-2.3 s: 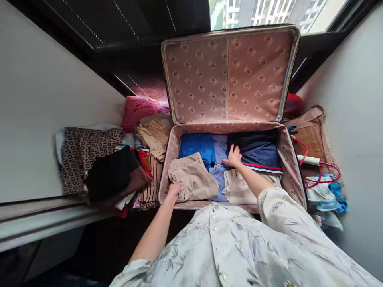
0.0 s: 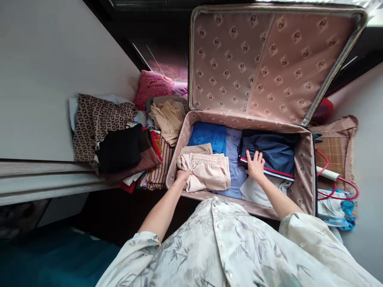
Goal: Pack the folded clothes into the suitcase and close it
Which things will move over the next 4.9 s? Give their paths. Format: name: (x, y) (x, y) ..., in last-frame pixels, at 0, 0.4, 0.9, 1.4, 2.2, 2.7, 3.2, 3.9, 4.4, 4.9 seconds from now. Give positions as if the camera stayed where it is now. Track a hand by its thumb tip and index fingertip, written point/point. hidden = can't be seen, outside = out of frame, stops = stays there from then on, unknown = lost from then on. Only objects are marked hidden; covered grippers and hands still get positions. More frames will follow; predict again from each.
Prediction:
khaki folded shorts: (196, 150) (197, 149) (198, 148) (186, 151) (183, 174) hidden hidden hidden hidden hidden
cream folded shorts: (205, 171) (205, 171) (206, 170) (185, 162) (162, 128) hidden hidden hidden hidden hidden
navy shorts with red and white stripe: (269, 155) (268, 154) (269, 147) (217, 166) (205, 142) (164, 100) (155, 102) (143, 104) stops
bright blue folded garment: (209, 136) (209, 136) (209, 136) (209, 136) (209, 136) (209, 136) (209, 136) (203, 141) (190, 130) (166, 109)
left hand: (194, 173)/(190, 169) (193, 174)/(190, 171) (193, 173)/(192, 171) (194, 169)/(194, 170) (183, 152)/(184, 153) (137, 99)/(139, 101) unknown
right hand: (245, 166)/(247, 150) (257, 159)/(254, 153) (266, 152)/(266, 152) (206, 184)/(200, 178) (220, 176)/(221, 161) (227, 178)/(228, 171) (227, 178)/(227, 173) (204, 142)/(210, 140) (192, 132)/(197, 125) (196, 123)/(199, 118)

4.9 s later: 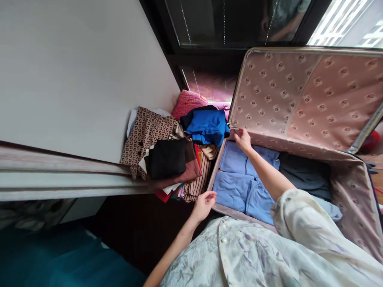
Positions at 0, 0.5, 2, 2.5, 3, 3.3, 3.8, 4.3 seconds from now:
periwinkle folded garment: (232, 191) (232, 191) (243, 157) (242, 155) (242, 155) (242, 155) (242, 155) (235, 155)
periwinkle elastic-waist shorts: (261, 202) (261, 202) (261, 200) (264, 200) (268, 201) (276, 185) (272, 155) (269, 155)
periwinkle folded trousers: (248, 160) (248, 160) (248, 160) (248, 160) (248, 160) (248, 160) (248, 160) (252, 170)
left hand: (217, 199)/(217, 195) (229, 189)/(231, 184) (232, 152)/(237, 143) (266, 203)/(256, 195) (261, 200)/(258, 195) (264, 192)/(259, 182) (242, 158)/(240, 161) (230, 162)/(228, 165)
right hand: (237, 139)/(238, 135) (241, 185)/(239, 177) (271, 200)/(275, 193) (273, 202)/(276, 196) unknown

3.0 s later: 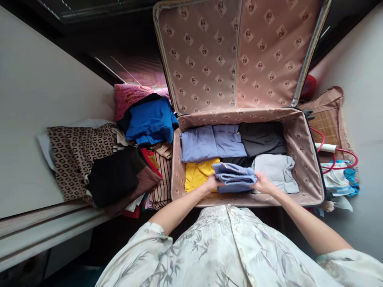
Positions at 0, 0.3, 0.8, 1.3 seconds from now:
periwinkle elastic-waist shorts: (235, 177) (235, 162) (228, 133) (227, 133)
periwinkle folded trousers: (229, 140) (229, 140) (229, 140) (223, 149)
left hand: (227, 180)/(225, 175) (224, 173)/(221, 164) (201, 145)/(201, 148) (194, 152)/(195, 155)

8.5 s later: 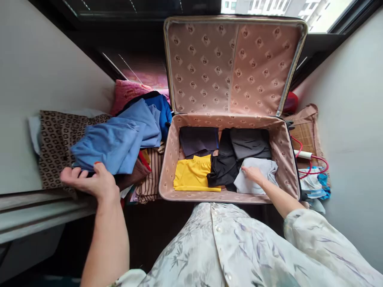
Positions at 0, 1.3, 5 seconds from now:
periwinkle folded garment: (109, 146) (133, 163) (133, 163)
light gray folded garment: (257, 175) (268, 169) (88, 153)
right hand: (246, 173)/(243, 168) (264, 173)/(263, 172) (259, 189)/(257, 188)

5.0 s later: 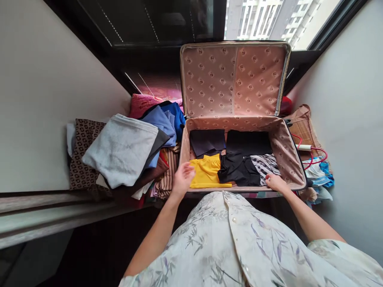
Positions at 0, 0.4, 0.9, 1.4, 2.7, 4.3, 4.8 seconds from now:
black folded shorts: (238, 170) (242, 169) (240, 169) (240, 167) (272, 93) (259, 102) (259, 102)
black and white plaid garment: (266, 166) (266, 166) (262, 167) hidden (285, 104) (274, 113) (274, 113)
yellow folded shorts: (206, 171) (206, 171) (206, 171) (206, 171) (206, 171) (208, 142) (213, 139)
charcoal and navy folded garment: (208, 142) (208, 142) (208, 142) (208, 142) (208, 142) hidden (199, 131)
left hand: (196, 172)/(190, 165) (237, 178)/(225, 164) (230, 171)/(232, 163) (235, 165)/(236, 159) (267, 106)/(273, 92) (203, 143)/(194, 143) (210, 132)/(209, 133)
right hand: (267, 180)/(265, 180) (265, 177)/(260, 175) (263, 169)/(269, 158) unknown

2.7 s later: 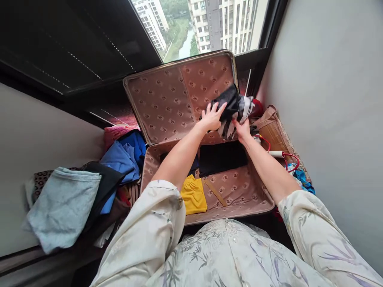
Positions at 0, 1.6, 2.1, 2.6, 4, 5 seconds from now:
black folded shorts: (226, 104) (219, 115) stops
black and white plaid garment: (241, 114) (236, 124) stops
yellow folded shorts: (193, 195) (173, 164) (165, 165) hidden (151, 131) (151, 131)
charcoal and navy folded garment: (194, 165) hidden (154, 159) hidden (159, 110) (159, 110)
black garment with teal trim: (223, 158) (223, 158) (223, 158) (223, 158) (194, 205) (183, 187)
left hand: (219, 121)/(222, 105) (174, 167)/(166, 168) (167, 161)/(170, 160) unknown
right hand: (231, 123)/(237, 117) (198, 172)/(202, 168) (207, 186)/(208, 184) (213, 182)/(214, 179) unknown

